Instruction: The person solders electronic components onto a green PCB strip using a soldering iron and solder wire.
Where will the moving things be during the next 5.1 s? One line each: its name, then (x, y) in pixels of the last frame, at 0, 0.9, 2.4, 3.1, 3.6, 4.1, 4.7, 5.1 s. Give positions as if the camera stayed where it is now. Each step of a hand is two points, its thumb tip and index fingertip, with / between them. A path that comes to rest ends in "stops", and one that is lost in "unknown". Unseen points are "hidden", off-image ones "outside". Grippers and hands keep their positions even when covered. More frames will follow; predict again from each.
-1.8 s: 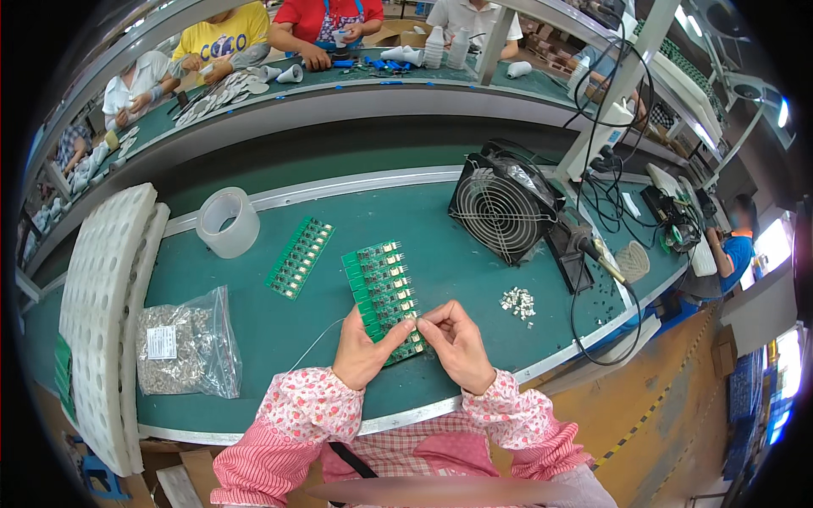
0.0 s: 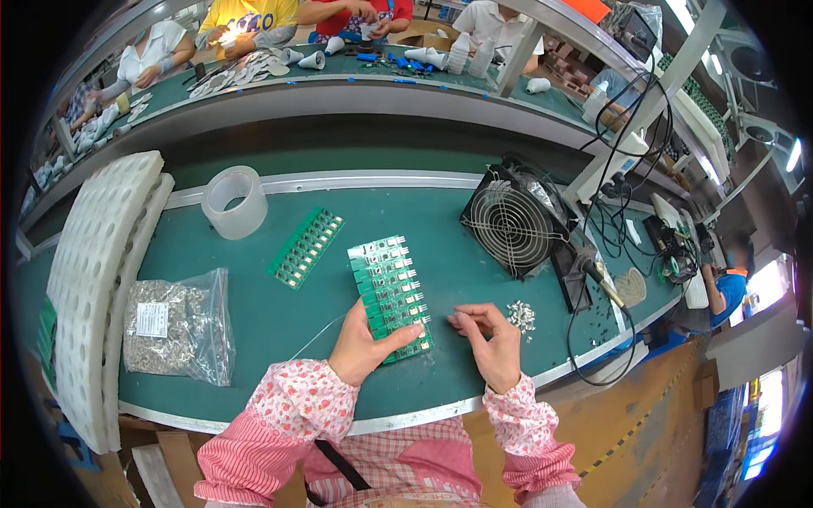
green PCB strip: (390, 297) (387, 291) (386, 295) (396, 286) (393, 290) (390, 287) (386, 279) (381, 275)
small white component: (455, 315) (446, 315) (421, 330) (430, 326) (427, 334) hidden hidden hidden
small white component: hidden hidden hidden hidden hidden hidden (472, 328) (448, 315)
left hand: (417, 328)/(405, 295) (413, 320)/(405, 300) (416, 331)/(409, 315) (419, 337)/(412, 308) (423, 343)/(418, 319) (413, 333)/(406, 307) (416, 328)/(408, 298) (410, 316)/(404, 295)
right hand: (460, 320)/(463, 310) (453, 318)/(453, 313) (427, 332)/(429, 330) (438, 331)/(431, 325) (435, 335)/(434, 334) (505, 336)/(517, 328) (476, 332)/(480, 328) (449, 317)/(444, 309)

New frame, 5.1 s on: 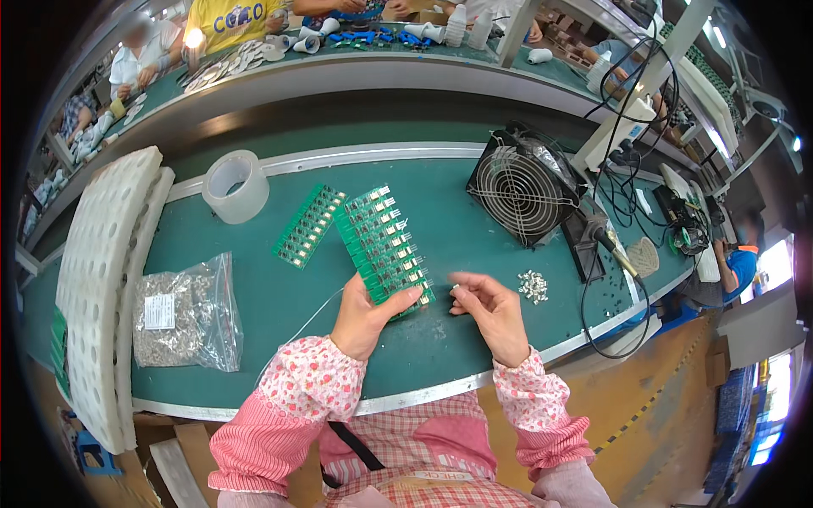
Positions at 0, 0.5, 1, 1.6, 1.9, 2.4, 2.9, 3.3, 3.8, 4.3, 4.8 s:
green PCB strip: (385, 250) (395, 257) (394, 258) (391, 255) (389, 258) (392, 260) (391, 263) (426, 277) (432, 315) stops
solder wire: (339, 292) (348, 291) (349, 292) (346, 293) (347, 292) (349, 293) (356, 295) (325, 291) (314, 295) (319, 299) (322, 302)
small white component: (456, 288) (440, 307) (440, 304) (438, 306) (437, 309) (440, 312) hidden hidden hidden hidden hidden
left hand: (416, 291)/(410, 270) (424, 301)/(418, 279) (427, 303)/(421, 281) (426, 302)/(420, 281) (429, 305)/(425, 291) (431, 310)/(428, 295) (432, 310)/(429, 292) (400, 313)/(388, 261) (375, 311)/(372, 294) (383, 315)/(381, 299) (382, 317)/(382, 301)
right hand: (457, 291)/(452, 283) (448, 306)/(456, 286) (446, 307)/(455, 291) (446, 307)/(442, 306) (446, 311)/(447, 310) (447, 314)/(448, 316) (434, 324)/(431, 313) (469, 327)/(468, 315) (485, 336)/(487, 323) stops

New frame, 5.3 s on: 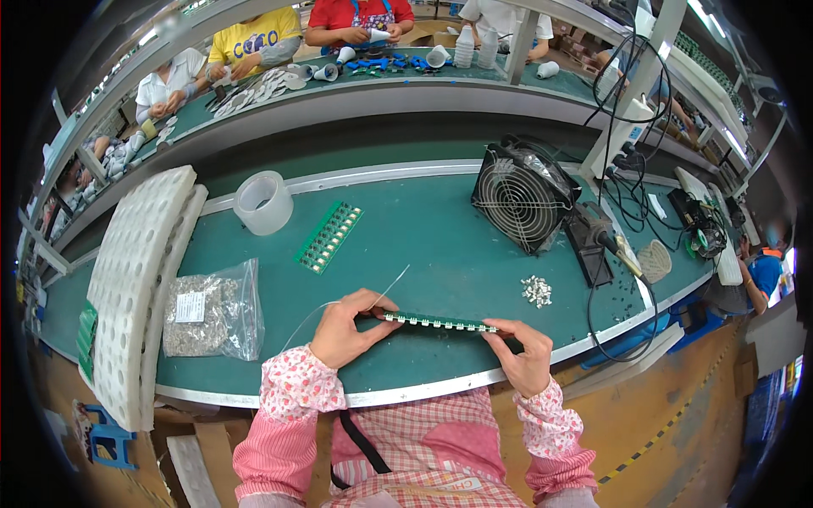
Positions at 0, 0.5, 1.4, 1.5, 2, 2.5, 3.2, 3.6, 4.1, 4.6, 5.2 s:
green PCB strip: (438, 323) (427, 358) stops
soldering iron: (617, 251) (617, 251) (617, 251) (617, 251) (631, 269) (556, 375) (548, 378) (548, 380) (545, 385) (547, 387) (540, 390)
solder wire: (339, 301) (329, 336) (321, 352) (327, 360) (393, 384) (393, 396) (395, 394) (395, 393) (397, 393) (392, 387) (394, 387)
left hand: (394, 324)/(394, 308) (371, 354)/(384, 345) (367, 353)/(367, 352) (369, 357)/(371, 371) (456, 385)/(440, 386) (452, 398)/(437, 401) unknown
right hand: (489, 335)/(491, 322) (480, 378)/(481, 354) (611, 302)/(609, 286) (635, 275)/(621, 270) (633, 264)/(630, 257) (554, 369)/(561, 367) (539, 374)/(548, 370) (538, 377)/(549, 372) (537, 382)/(548, 377) (542, 383)/(552, 379) (531, 387)/(542, 381)

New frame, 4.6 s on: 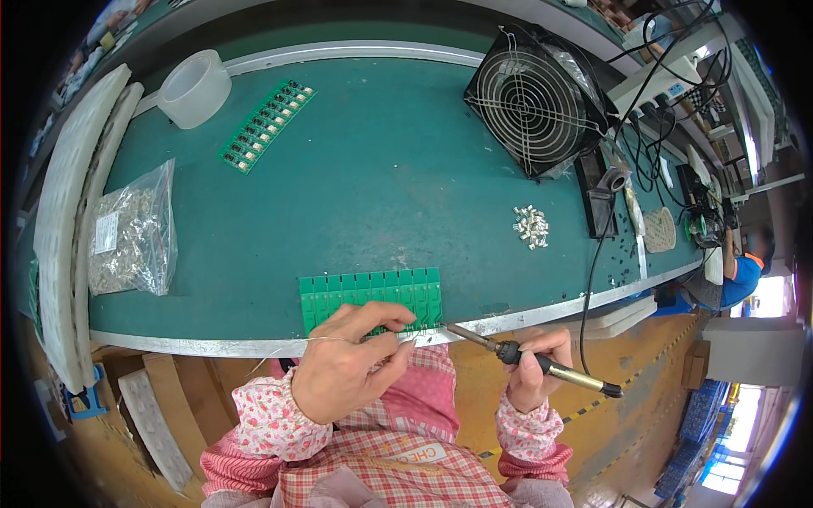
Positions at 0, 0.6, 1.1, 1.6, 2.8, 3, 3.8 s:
soldering iron: (528, 359) (518, 360) (529, 360) (508, 360) (496, 366) (494, 366) (486, 366)
solder wire: (328, 338) (331, 337) (313, 340) (316, 335) (313, 345) (312, 345) (306, 346)
left hand: (404, 349)/(385, 359) (407, 346)/(389, 356) (396, 352)/(380, 354) (394, 349)/(377, 352) (376, 353)/(364, 356) (380, 350)/(368, 353) (367, 352)/(352, 354)
right hand: (523, 352)/(534, 347) (508, 353)/(521, 346) (525, 355)/(535, 348) (501, 353)/(513, 347) (491, 357)/(500, 350) (489, 357)/(498, 350) (482, 358)/(493, 351)

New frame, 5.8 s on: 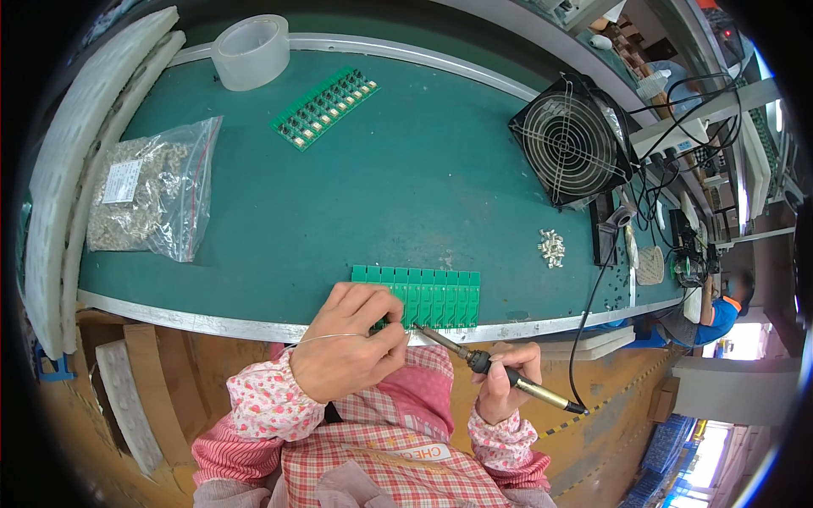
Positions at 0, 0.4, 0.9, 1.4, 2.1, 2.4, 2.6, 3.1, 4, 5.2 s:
soldering iron: (498, 368) (501, 369) (488, 368) (482, 374) (487, 374) (479, 371) (478, 370) (486, 369) (468, 371) (454, 373)
solder wire: (334, 335) (323, 337) (326, 338) (329, 376) (297, 323) (299, 324) (300, 324) (298, 324) (296, 321) (288, 315)
left hand: (396, 340)/(387, 340) (380, 343)/(372, 342) (383, 341)/(377, 338) (382, 371)/(375, 366) (355, 349)/(347, 354) (356, 351)/(343, 356) (361, 349)/(346, 355) (358, 351)/(341, 355) (354, 348)/(339, 354) (345, 347)/(329, 352)
right hand: (495, 363)/(502, 358) (499, 363)/(505, 358) (482, 364)/(494, 357) (456, 376)/(468, 363) (475, 372)/(496, 355) (471, 368)/(487, 358) (466, 366)/(481, 355) (479, 365)/(494, 357) (455, 366)/(470, 356) (445, 367)/(459, 357)

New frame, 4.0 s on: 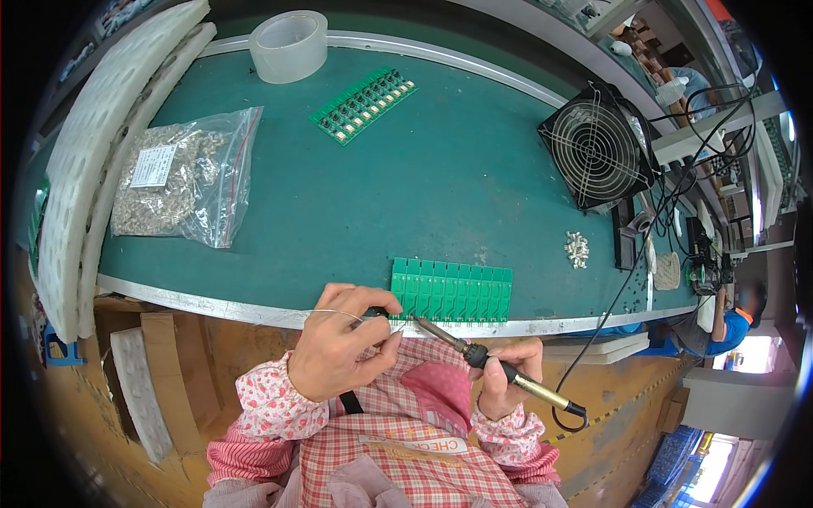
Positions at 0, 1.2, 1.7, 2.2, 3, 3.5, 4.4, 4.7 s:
green PCB strip: (450, 291) (450, 291) (450, 291) (450, 291) (473, 248) (443, 252) stops
soldering iron: (497, 364) (484, 365) (497, 366) (481, 358) (535, 297) (523, 290) (543, 257) (528, 248)
solder wire: (333, 311) (325, 304) (320, 300) (362, 342) (424, 139) (396, 145) (347, 158) (349, 160)
left hand: (389, 339)/(375, 344) (380, 338)/(365, 342) (376, 339)/(362, 341) (424, 372)/(411, 363) (470, 176)/(452, 173) unknown
right hand: (485, 359)/(500, 350) (476, 360)/(490, 350) (485, 361)/(503, 354) (459, 369)/(460, 357) (509, 299)/(537, 274) (492, 290)/(520, 264) (535, 247)/(537, 240) (524, 238)/(523, 237)

